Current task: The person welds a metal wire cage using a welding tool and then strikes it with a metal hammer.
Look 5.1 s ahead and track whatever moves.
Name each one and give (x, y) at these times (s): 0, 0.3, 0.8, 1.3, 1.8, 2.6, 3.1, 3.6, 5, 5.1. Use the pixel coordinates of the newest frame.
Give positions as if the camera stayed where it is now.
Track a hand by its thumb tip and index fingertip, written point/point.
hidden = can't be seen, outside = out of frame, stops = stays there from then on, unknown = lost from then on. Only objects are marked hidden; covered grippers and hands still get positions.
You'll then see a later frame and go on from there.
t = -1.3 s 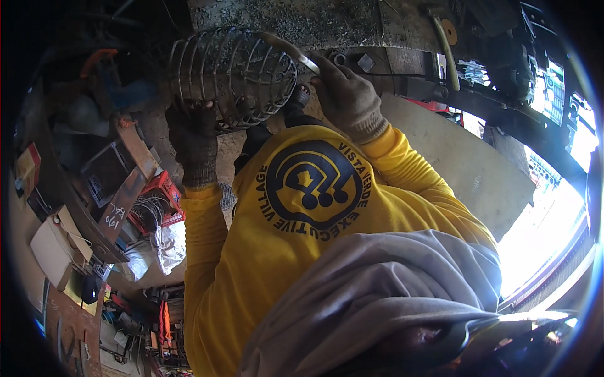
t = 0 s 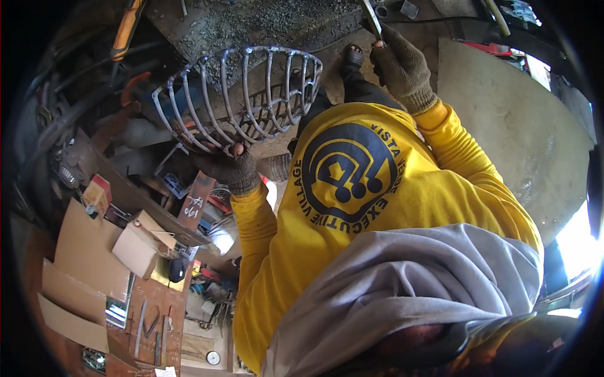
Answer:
metal wire cage: (238, 99) (235, 100) (242, 91) (245, 92) (243, 90) (258, 86) (258, 85) (258, 84) (245, 88) (257, 85)
metal chipping hammer: (369, 11) (361, 17) (319, 74) (293, 76) (321, 47) (312, 32) (313, 30) (311, 37) (366, 13) (351, 19)
left hand: (242, 140)/(185, 137) (236, 141)/(182, 138) (230, 119)/(198, 122) (230, 119)/(199, 121) (240, 118)/(205, 121) (242, 109)/(215, 114) (245, 109)/(216, 110) (242, 109)/(218, 110) (220, 129)/(208, 118) (207, 122)/(211, 111)
right hand: (375, 45)/(372, 29) (368, 46)/(365, 31) (352, 83)/(345, 55) (336, 93)/(327, 60) (346, 72)/(339, 45) (334, 71)/(325, 44) (334, 71)/(327, 43) (328, 74)/(322, 40) (372, 47)/(366, 32) (364, 55)/(358, 38)

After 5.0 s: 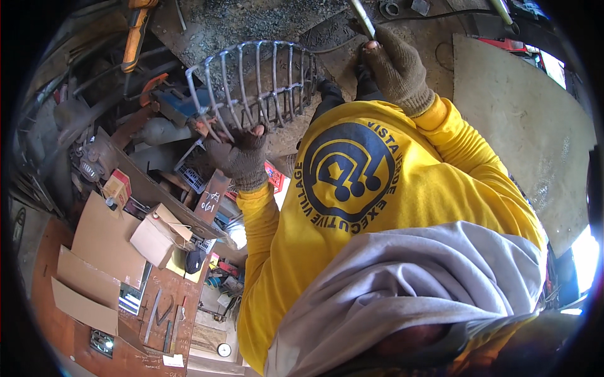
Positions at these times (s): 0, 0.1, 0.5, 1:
metal wire cage: (251, 89) (263, 85) (271, 86) (275, 86)
metal chipping hammer: (360, 10) (345, 17) (309, 87) (316, 53)
left hand: (227, 129)/(218, 118) (216, 121)/(220, 111) (220, 114)/(226, 103) (227, 116)/(227, 105)
right hand: (367, 45)/(363, 29) (360, 53)/(355, 36) (344, 93)/(332, 64) (345, 82)/(339, 57)

